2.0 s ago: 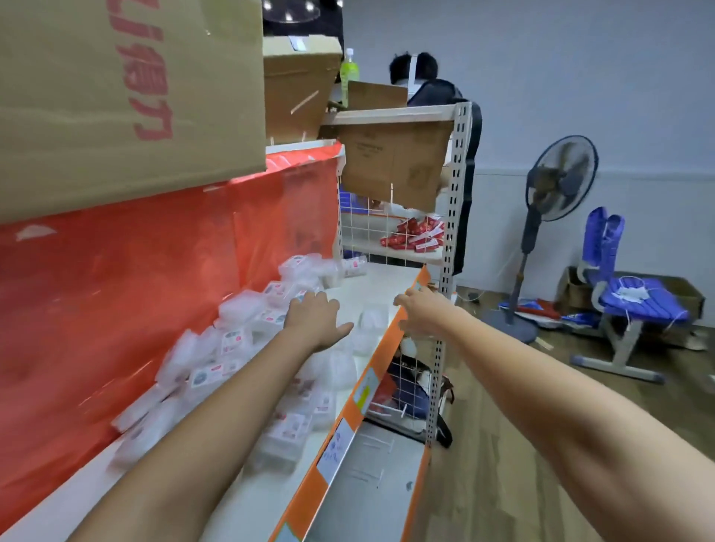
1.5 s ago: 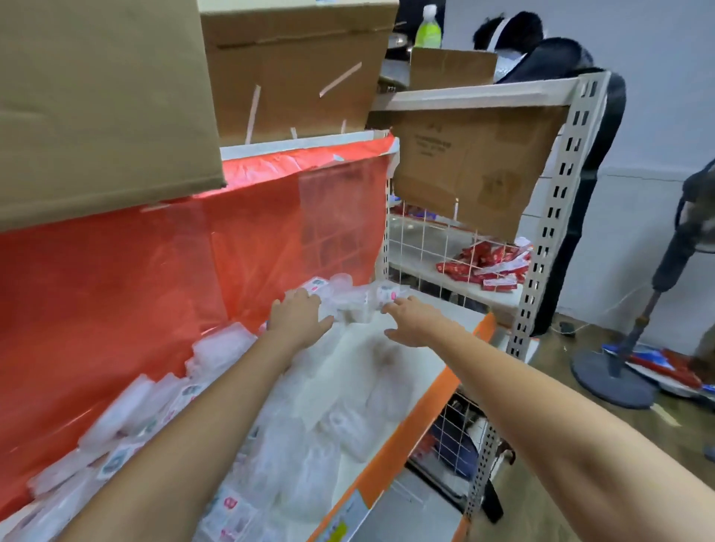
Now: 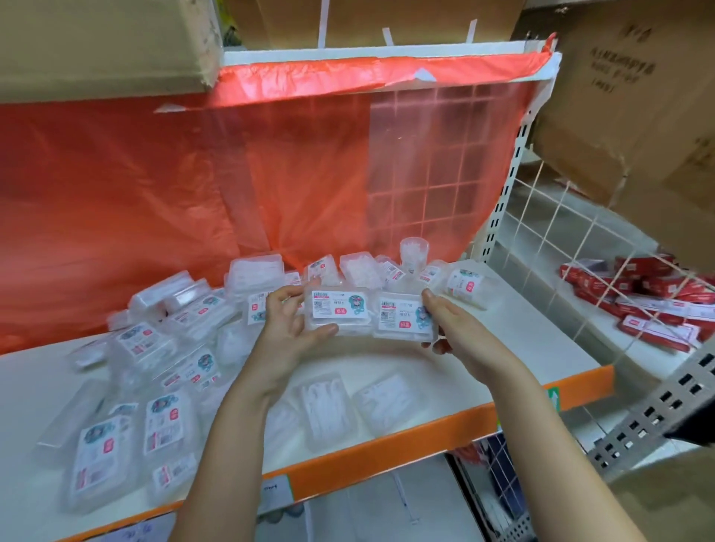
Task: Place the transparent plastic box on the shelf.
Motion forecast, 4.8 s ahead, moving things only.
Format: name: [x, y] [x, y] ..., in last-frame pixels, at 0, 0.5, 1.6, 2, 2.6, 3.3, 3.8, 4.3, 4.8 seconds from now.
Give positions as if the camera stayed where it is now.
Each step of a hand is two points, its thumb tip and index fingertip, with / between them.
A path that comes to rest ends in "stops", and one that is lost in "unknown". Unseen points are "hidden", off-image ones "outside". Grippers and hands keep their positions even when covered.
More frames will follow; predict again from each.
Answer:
clear rectangular plastic box with label: [338, 310] [322, 312] [345, 330] [335, 330] [303, 332] outside outside hidden hidden
clear rectangular plastic box with label: [404, 316] [406, 307] [387, 337] [382, 338] [386, 313] outside outside hidden hidden
left hand: [339, 331]/[310, 291] [307, 323]/[307, 301] [371, 339]/[346, 313] [350, 342]/[326, 311] [312, 365]/[293, 312] outside outside unknown
right hand: [421, 291]/[406, 312] [405, 331]/[401, 308] [392, 321]/[385, 318] [388, 321]/[371, 317] [381, 343]/[385, 294] [64, 470]/[45, 384] outside outside outside

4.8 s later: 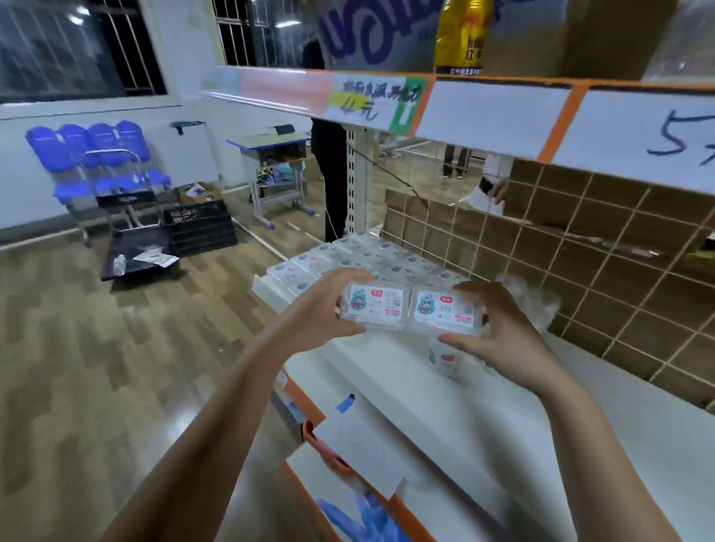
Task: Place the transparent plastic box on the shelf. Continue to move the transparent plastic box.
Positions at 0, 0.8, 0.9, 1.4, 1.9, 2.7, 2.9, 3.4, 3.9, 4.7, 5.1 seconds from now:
clear rectangular plastic box with label: [375, 304] [378, 249] [379, 249] [379, 258] [379, 278] [400, 323] [398, 323] [399, 324] hidden hidden hidden
clear rectangular plastic box with label: [446, 310] [401, 280] [402, 282] [403, 292] [410, 299] [410, 299] [410, 299] [410, 299] hidden hidden hidden
left hand: [363, 325]/[370, 276] [366, 264]/[383, 234] [367, 264]/[385, 235] [368, 273]/[386, 243] [370, 290]/[391, 261] [386, 331]/[414, 299] [387, 330]/[412, 302] [399, 308]/[414, 296] [575, 340]/[588, 320] unknown
right hand: [439, 335]/[448, 287] [406, 298]/[428, 273] [411, 299]/[431, 279] [407, 313]/[432, 297] [420, 302]/[441, 285] [440, 285]/[456, 279] [438, 279]/[453, 270] [439, 270]/[451, 262] [620, 353]/[643, 331] unknown

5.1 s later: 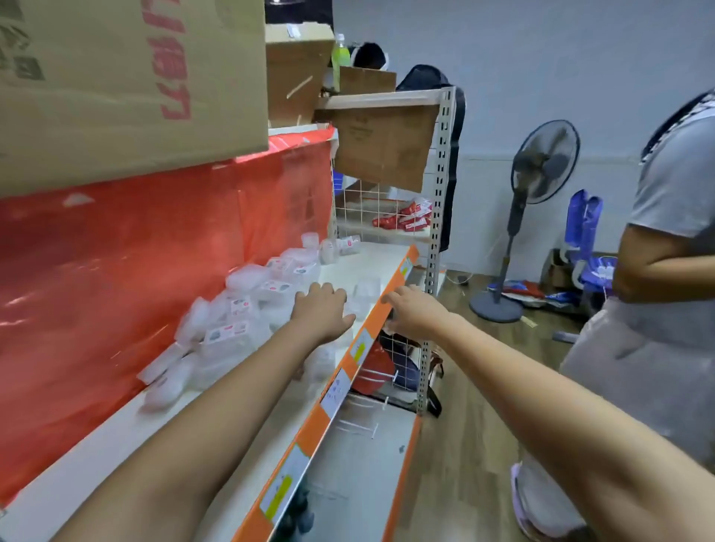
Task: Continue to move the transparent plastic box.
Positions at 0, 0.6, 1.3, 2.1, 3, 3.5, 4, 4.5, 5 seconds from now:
clear rectangular plastic box with label: hidden hidden hidden [310, 235] [323, 243] [328, 247] [316, 251] [237, 357] outside
clear round plastic container with label: hidden [337, 241] [342, 235] [347, 229] [348, 238] [343, 244] [323, 248] [258, 313] outside
left hand: [352, 313]/[339, 298] [331, 258]/[318, 250] [316, 257]/[304, 241] [308, 228]/[299, 230] [321, 246]/[308, 239] [331, 241]/[318, 240] [337, 256]/[304, 245] [261, 375]/[213, 349] outside
right hand: [385, 320]/[380, 294] [359, 258]/[352, 245] [334, 256]/[322, 247] [354, 234]/[352, 230] [356, 235]/[339, 239] [346, 250]/[335, 245] [331, 256]/[315, 247] [287, 321]/[246, 320] outside

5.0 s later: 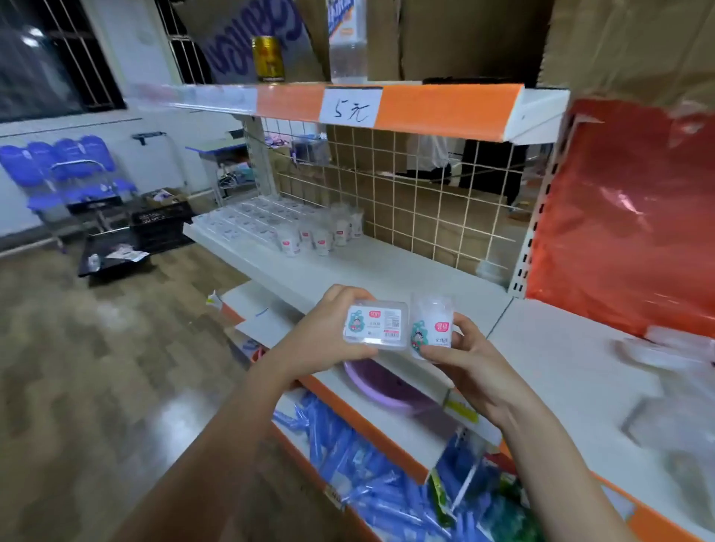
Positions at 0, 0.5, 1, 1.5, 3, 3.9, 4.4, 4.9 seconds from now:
clear rectangular plastic box with label: [375, 324] [266, 256] [257, 219] [248, 220] [244, 242] [242, 239] [241, 237] hidden
clear round plastic container with label: [431, 324] [310, 254] [289, 220] [299, 231] [296, 244] [296, 244] [296, 244] hidden
left hand: [378, 350]/[375, 299] [272, 275]/[269, 240] [261, 234]/[266, 206] [250, 234]/[265, 210] [246, 251]/[262, 236] [267, 229]/[282, 223] [319, 271]/[342, 264] [388, 348]/[421, 342]
right hand: [421, 357]/[426, 318] [295, 277]/[311, 253] [274, 236]/[296, 218] [283, 243]/[313, 235] [292, 249]/[317, 232] [297, 251]/[317, 237] [341, 284]/[367, 275] [408, 373]/[448, 369]

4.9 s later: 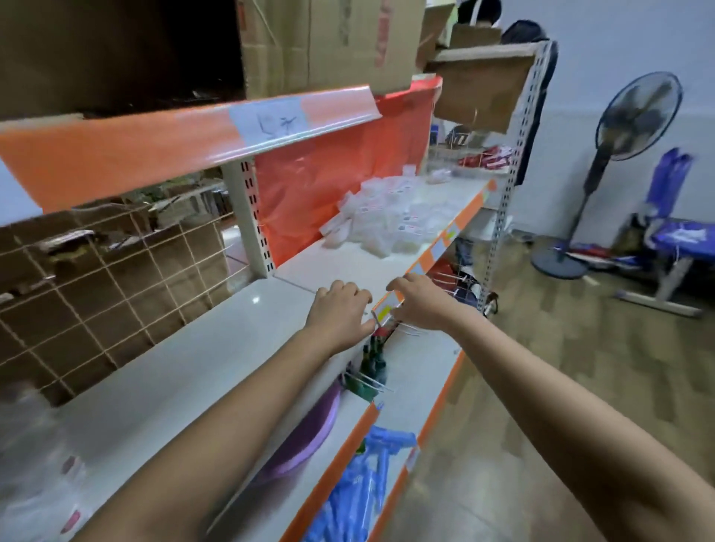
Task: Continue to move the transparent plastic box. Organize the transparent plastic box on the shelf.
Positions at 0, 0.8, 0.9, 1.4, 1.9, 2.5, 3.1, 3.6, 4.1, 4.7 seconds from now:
clear rectangular plastic box with label: hidden hidden hidden hidden hidden [425, 181] [430, 174] [425, 181] [461, 221] [473, 300]
clear round plastic container with label: [439, 175] [439, 175] [439, 175] [439, 175] [439, 175] [437, 177] [433, 161] [421, 168] [445, 196] [436, 267]
left hand: [376, 315]/[368, 295] [454, 233]/[445, 224] [457, 225]/[449, 215] [445, 187]/[437, 181] [421, 188]/[408, 181] [414, 193]/[408, 183] [424, 190]/[409, 176] [419, 199]/[398, 182] [467, 234]/[450, 225] [481, 308]/[465, 310]
right hand: [391, 309]/[388, 285] [466, 238]/[464, 222] [469, 228]/[467, 214] [468, 190]/[465, 179] [452, 179]/[445, 169] [438, 179]/[437, 172] [435, 165]/[429, 153] [426, 166]/[408, 163] [465, 185]/[422, 208] [436, 269]/[435, 272]

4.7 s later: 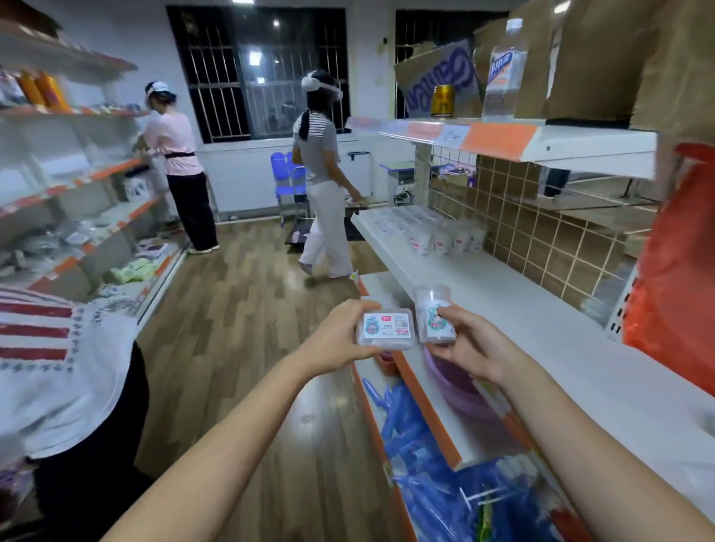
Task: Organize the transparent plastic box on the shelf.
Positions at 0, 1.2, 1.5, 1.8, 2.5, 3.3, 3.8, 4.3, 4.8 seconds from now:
clear rectangular plastic box with label: [387, 329] [370, 227] [382, 217] [396, 205] [424, 208] stops
clear round plastic container with label: [435, 315] [388, 221] [397, 208] [408, 195] [419, 208] [420, 207] [434, 189] [408, 202] [394, 235]
left hand: [383, 347]/[378, 305] [359, 230]/[366, 212] [372, 219]/[379, 203] [385, 204]/[393, 192] [410, 206]/[422, 196] [417, 203]/[425, 200] [424, 197]/[431, 193] [430, 212]/[438, 214] [425, 215]/[434, 217]
right hand: [434, 316]/[425, 306] [384, 219]/[389, 217] [391, 204]/[403, 203] [402, 193]/[413, 193] [414, 205]/[425, 205] [416, 202]/[429, 204] [430, 188]/[438, 186] [402, 202]/[420, 193] [391, 239]/[403, 223]

